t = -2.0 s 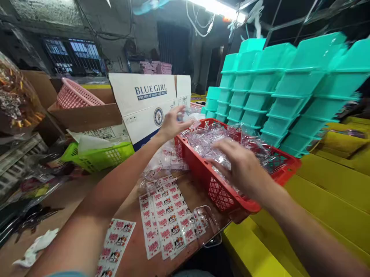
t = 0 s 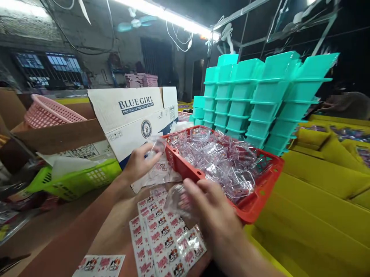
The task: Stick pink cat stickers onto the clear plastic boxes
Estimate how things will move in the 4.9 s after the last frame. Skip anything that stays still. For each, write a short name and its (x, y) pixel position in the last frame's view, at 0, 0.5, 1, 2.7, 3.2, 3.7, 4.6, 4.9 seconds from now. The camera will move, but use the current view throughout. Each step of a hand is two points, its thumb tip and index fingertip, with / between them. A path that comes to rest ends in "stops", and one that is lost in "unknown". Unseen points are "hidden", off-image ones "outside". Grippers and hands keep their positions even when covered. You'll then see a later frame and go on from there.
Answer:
clear plastic box: (156, 148) (172, 135) hidden hidden hidden hidden hidden hidden
clear plastic box: (161, 169) (159, 171) (152, 176) (245, 156) hidden hidden hidden hidden
left hand: (161, 154)/(162, 154) (163, 168)/(163, 162) (147, 189)/(155, 182) (143, 189)/(151, 180) (222, 125)/(225, 122) unknown
right hand: (196, 193)/(182, 173) (184, 192)/(175, 174) (154, 176)/(156, 167) (248, 173)/(244, 171) (251, 164)/(249, 149) (257, 190)/(247, 176) unknown

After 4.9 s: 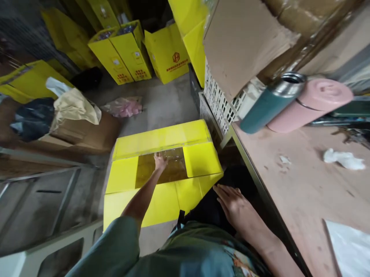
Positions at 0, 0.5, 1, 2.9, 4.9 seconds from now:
partly used sticker sheet: (350, 250) (350, 250) (350, 250) (350, 250) (193, 179)
right hand: (221, 197)/(211, 188) (217, 189)/(209, 182) (216, 191)/(209, 183) (258, 198)/(244, 182) (189, 176)/(184, 172)

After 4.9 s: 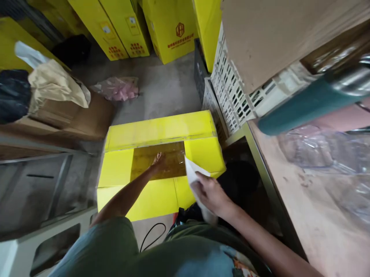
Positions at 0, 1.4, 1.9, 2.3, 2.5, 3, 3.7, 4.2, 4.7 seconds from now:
partly used sticker sheet: (198, 185) hidden hidden outside (213, 214) (263, 245) (260, 242) (264, 243) (323, 218)

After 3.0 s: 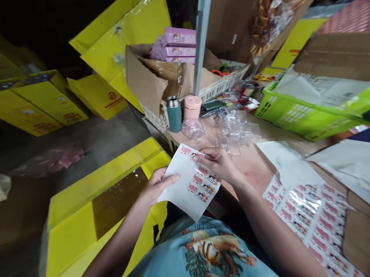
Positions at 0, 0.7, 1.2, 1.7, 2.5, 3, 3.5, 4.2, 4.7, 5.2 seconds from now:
partly used sticker sheet: (190, 182) (188, 181) (188, 179) (197, 152) (209, 115) stops
pink cat sticker: (198, 156) (207, 164) (210, 168) (294, 159) (277, 157) outside (279, 108) (359, 129) (301, 177) (293, 176)
clear plastic box: hidden hidden hidden hidden hidden (272, 135) (257, 125) (296, 162) (299, 172) (297, 171)
left hand: (179, 174)/(180, 170) (199, 162)/(200, 162) (202, 168)/(204, 170) unknown
right hand: (194, 161)/(196, 164) (200, 163)/(195, 159) (205, 164)/(199, 166) (318, 158)/(307, 159) (293, 162)/(284, 157) outside (261, 140)/(275, 111) (314, 188)/(342, 142) (361, 222)/(313, 187) (336, 213)/(303, 186)

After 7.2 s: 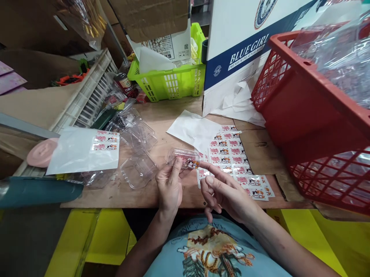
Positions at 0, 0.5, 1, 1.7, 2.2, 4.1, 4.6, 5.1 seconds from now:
full pink cat sticker sheet: (228, 156) (228, 156) (228, 156) (228, 156) (228, 156) hidden hidden (267, 163)
empty white backing sheet: (193, 131) (193, 131) (193, 131) (193, 131) (193, 131) hidden (252, 97) (250, 104)
pink cat sticker: (186, 162) (187, 161) (189, 161) (189, 161) (222, 142) hidden hidden hidden
clear plastic box: (184, 161) (184, 160) (186, 161) (187, 162) (215, 141) hidden hidden hidden
left hand: (181, 160)/(185, 161) (183, 160)/(186, 159) (184, 161)/(187, 161) (190, 161)/(191, 162) (199, 160)/(205, 148) unknown
right hand: (206, 179)/(195, 161) (197, 181)/(194, 160) (204, 163)/(193, 161) (200, 159)/(200, 164) (230, 140)/(230, 124) unknown

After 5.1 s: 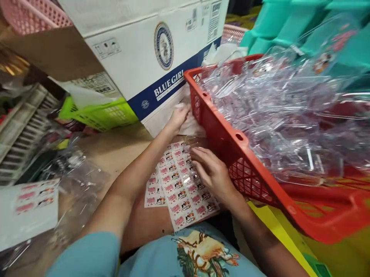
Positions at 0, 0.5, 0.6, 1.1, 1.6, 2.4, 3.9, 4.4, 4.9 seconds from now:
full pink cat sticker sheet: (184, 185) (177, 183) (179, 181) (163, 181) (146, 197) (153, 198) (151, 209) stops
empty white backing sheet: (188, 122) (178, 122) stops
pink cat sticker: hidden hidden hidden hidden hidden (144, 168) (102, 148) (120, 152) (139, 184)
clear plastic box: hidden hidden hidden (91, 189) (91, 189) (91, 189) (91, 189) (100, 176) (131, 187)
left hand: (188, 113)/(189, 117) (136, 193)/(140, 184) (106, 216)/(102, 203) (126, 207)/(132, 195) (129, 199)/(132, 190) (135, 192)/(138, 189) (104, 205)/(63, 197) (93, 207)/(92, 187) (133, 192)/(135, 180)
right hand: (195, 163)/(188, 151) (190, 214)/(180, 190) (191, 221)/(178, 202) (163, 203)/(153, 195) (135, 178)/(142, 182) (146, 172)/(150, 173) (113, 181)/(118, 159) (115, 164)/(125, 147) (158, 190)/(153, 181)

